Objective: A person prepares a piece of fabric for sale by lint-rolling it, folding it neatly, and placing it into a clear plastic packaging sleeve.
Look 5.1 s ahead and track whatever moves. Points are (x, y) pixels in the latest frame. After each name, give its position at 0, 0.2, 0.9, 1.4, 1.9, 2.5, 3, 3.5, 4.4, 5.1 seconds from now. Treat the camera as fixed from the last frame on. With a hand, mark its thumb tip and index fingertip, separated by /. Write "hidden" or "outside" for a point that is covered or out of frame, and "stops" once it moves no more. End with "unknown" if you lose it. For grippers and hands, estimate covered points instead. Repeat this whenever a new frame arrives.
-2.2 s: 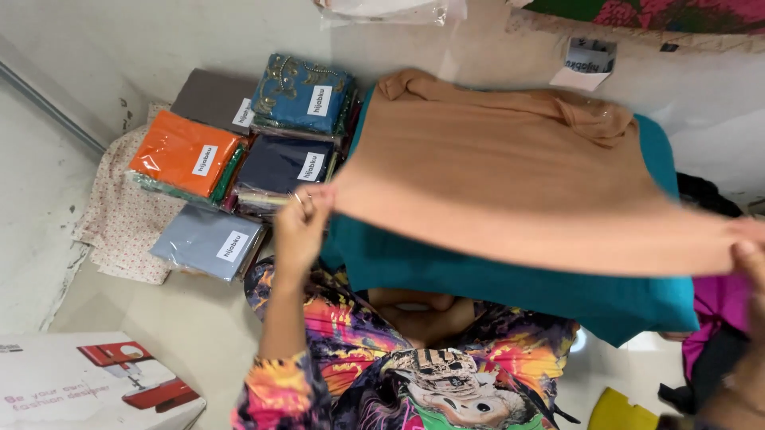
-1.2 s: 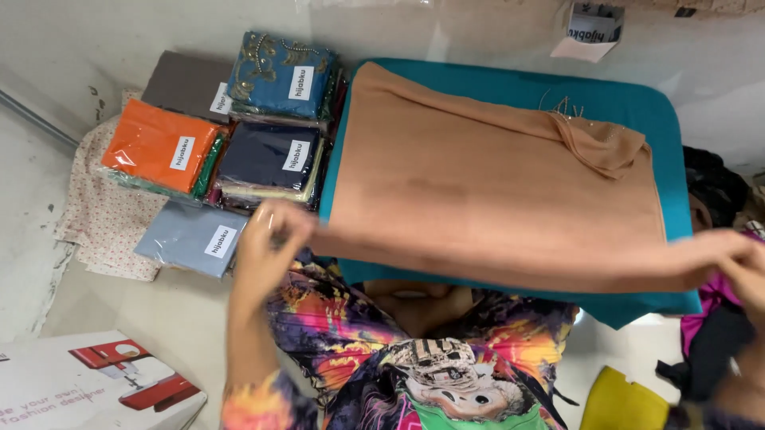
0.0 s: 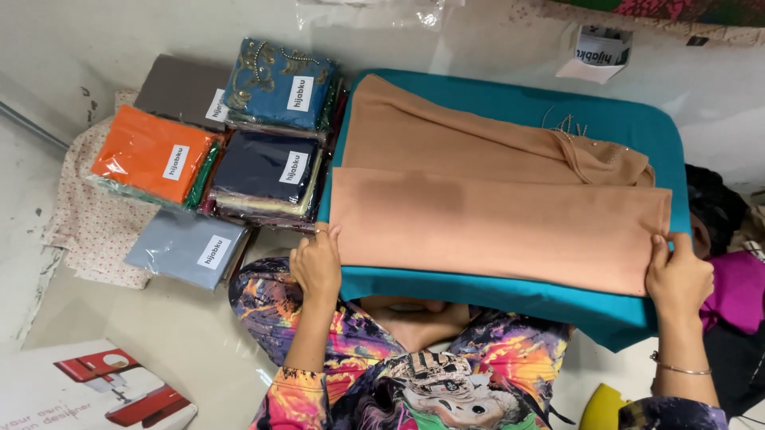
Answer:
peach beaded hijab fabric: (500, 197) (497, 197) (498, 194) (498, 194) (497, 193) (505, 188) (498, 185) (495, 173) (493, 173) (504, 172)
left hand: (336, 228)/(324, 231) (336, 232)/(327, 235) (422, 224)/(410, 192) (393, 204)/(387, 181) (371, 172)/(367, 160) (392, 103)/(400, 91) (374, 103)/(377, 97) (387, 147)/(382, 134) (353, 173)/(328, 157) (346, 220)/(325, 199)
right hand: (661, 238)/(672, 240) (659, 236)/(670, 242) (436, 250)/(438, 215) (591, 213)/(613, 188) (641, 193)/(645, 187) (623, 129)/(630, 120) (644, 96)/(642, 89) (630, 136)/(631, 127) (591, 191)/(597, 176) unknown

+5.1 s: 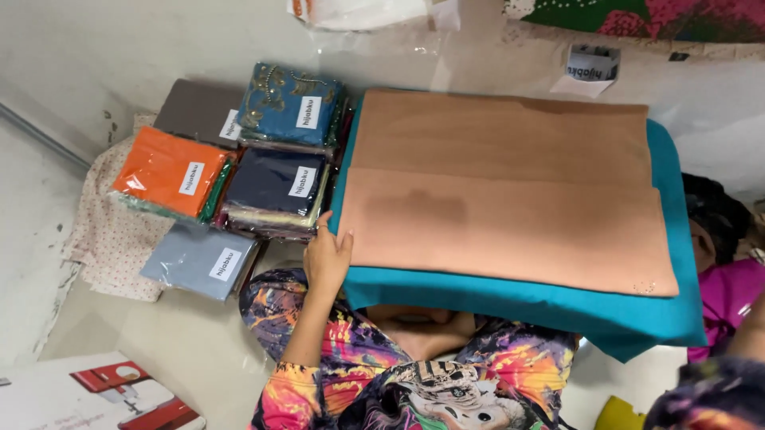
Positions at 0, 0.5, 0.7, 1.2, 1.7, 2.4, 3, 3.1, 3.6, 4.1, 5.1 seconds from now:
white lint roller with grey handle: hidden hidden (465, 217) (386, 209) (463, 210) (614, 259) (608, 141) (613, 122) (617, 163) (538, 161) (465, 104)
left hand: (351, 236)/(331, 216) (340, 248)/(330, 230) (335, 249)/(325, 232) (345, 246)/(339, 233) (409, 211)/(400, 186) (412, 219)/(395, 187) stops

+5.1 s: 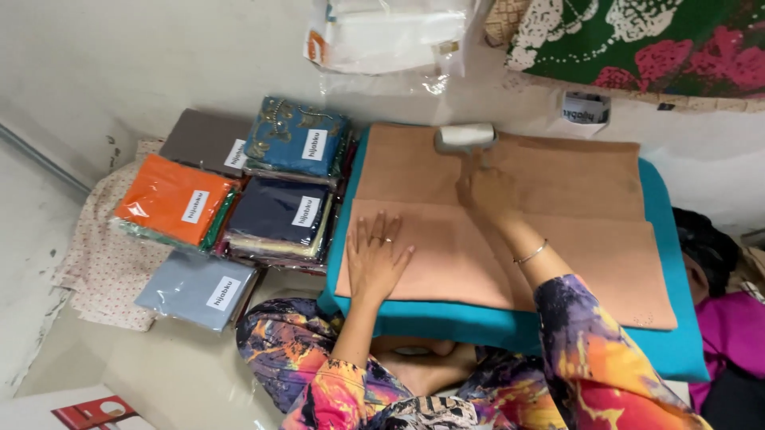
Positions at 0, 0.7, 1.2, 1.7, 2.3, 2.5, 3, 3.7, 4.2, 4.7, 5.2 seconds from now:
white lint roller with grey handle: (467, 142) (384, 142) (395, 216) (392, 239) (509, 244) (535, 299) (638, 252) outside outside hidden hidden
left hand: (414, 251)/(399, 219) (399, 242)/(380, 215) (368, 236)/(354, 210) (360, 245)/(356, 209) (416, 252)/(393, 217) (416, 257)/(392, 217) (419, 259)/(392, 217) (416, 262)/(390, 219) (403, 237)/(382, 211) (382, 153)/(375, 154) (382, 121)/(382, 122)
right hand: (471, 179)/(477, 184) (398, 180)/(409, 177) (423, 252)/(424, 220) (408, 289)/(410, 248) (509, 288)/(524, 249) (542, 342)/(552, 301) (624, 293)/(643, 262) outside outside (641, 168)/(658, 163) (653, 144)/(647, 134)

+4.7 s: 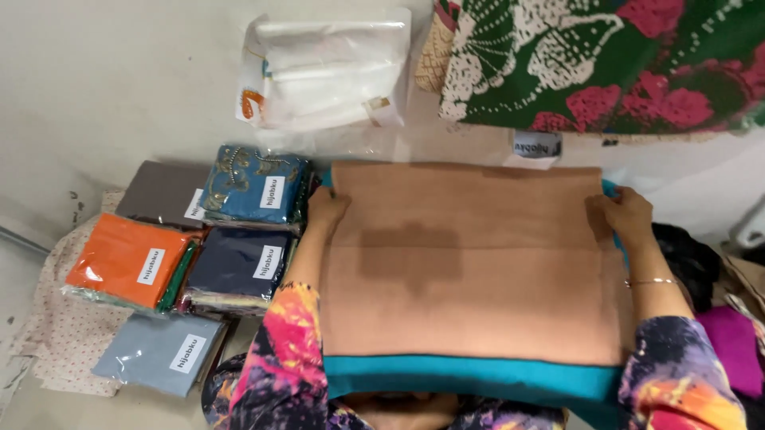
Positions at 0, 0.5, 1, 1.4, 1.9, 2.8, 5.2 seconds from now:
peach beaded hijab fabric: (469, 260) (472, 261) (474, 294) (475, 308) stops
white lint roller with grey handle: hidden hidden hidden hidden (728, 247) (728, 247) (688, 184)
left hand: (343, 200)/(338, 201) (339, 171)/(340, 170) (304, 300)/(310, 289) (296, 335)/(312, 324) (309, 347)/(310, 342) (371, 314)/(364, 303) (328, 280)/(328, 248)
right hand: (599, 200)/(616, 193) (604, 179)/(598, 170) (662, 315)/(661, 302) (658, 361)/(661, 355) (646, 373)/(640, 361) (633, 289)/(626, 274) (673, 293)/(714, 262)

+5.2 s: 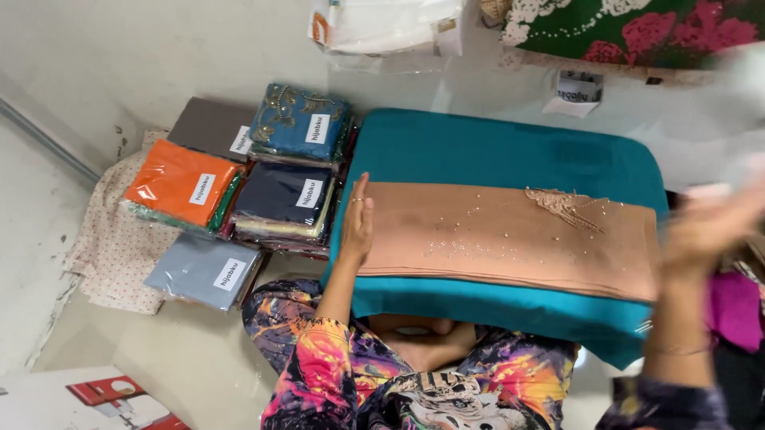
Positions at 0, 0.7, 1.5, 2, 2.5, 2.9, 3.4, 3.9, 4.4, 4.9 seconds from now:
white lint roller with grey handle: (741, 81) (437, 252) (449, 226) (482, 245) (616, 234) (655, 279) (503, 203) (474, 226) (452, 277) (452, 254)
left hand: (369, 201)/(367, 175) (359, 210)/(363, 176) (363, 207)/(368, 174) (414, 230)/(404, 197) (419, 234)/(404, 196) (414, 233)/(397, 195) (418, 233)/(401, 197) (392, 210)/(377, 178) (380, 213)/(385, 182) (401, 214)/(393, 188)
right hand: (713, 195)/(759, 159) (430, 293)/(426, 254) (420, 257)/(434, 228) (487, 308)/(491, 291) (621, 274)/(630, 249) (652, 324)/(674, 299) (511, 256)/(516, 220) (472, 272)/(475, 242) (453, 329)/(457, 285) (452, 300)/(455, 262)

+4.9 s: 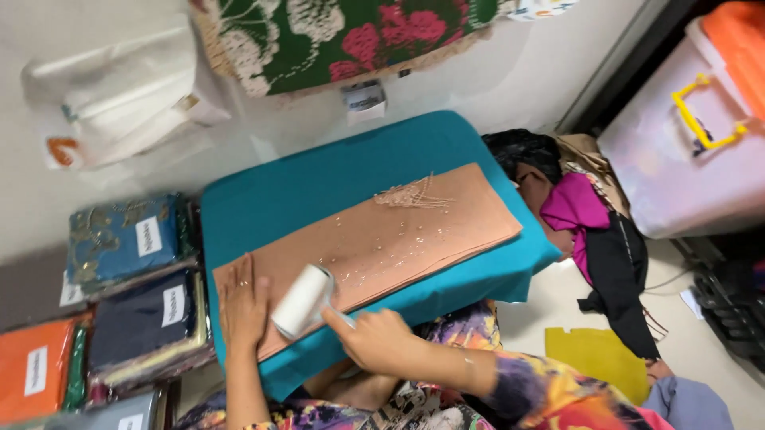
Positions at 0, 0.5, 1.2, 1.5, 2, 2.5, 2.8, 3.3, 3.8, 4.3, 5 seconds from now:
peach beaded hijab fabric: (368, 253) (368, 253) (368, 253) (368, 253) (368, 253) (354, 253) (351, 242) (375, 249) stops
white lint roller with grey handle: (308, 305) (425, 226) (498, 190) outside outside (541, 3) (541, 3) (541, 3) (551, 3) (273, 265) (260, 256)
left hand: (266, 280)/(247, 258) (287, 282)/(251, 256) (287, 285)/(249, 260) (288, 287)/(251, 261) (285, 293)/(257, 262) (262, 357)/(263, 329) (194, 333)/(193, 328) (214, 256)/(193, 246) (283, 274)/(265, 254) (222, 290)/(222, 258) (238, 280)/(230, 252)
right hand: (345, 337)/(328, 301) (445, 262)/(442, 228) (517, 214)/(520, 192) (579, 48)/(610, 2) (529, 68)/(566, 20) (474, 246)/(457, 224) (506, 205)/(482, 191) (518, 122)/(522, 114) (544, 76)/(569, 31) (315, 292)/(289, 274) (296, 286)/(271, 258)

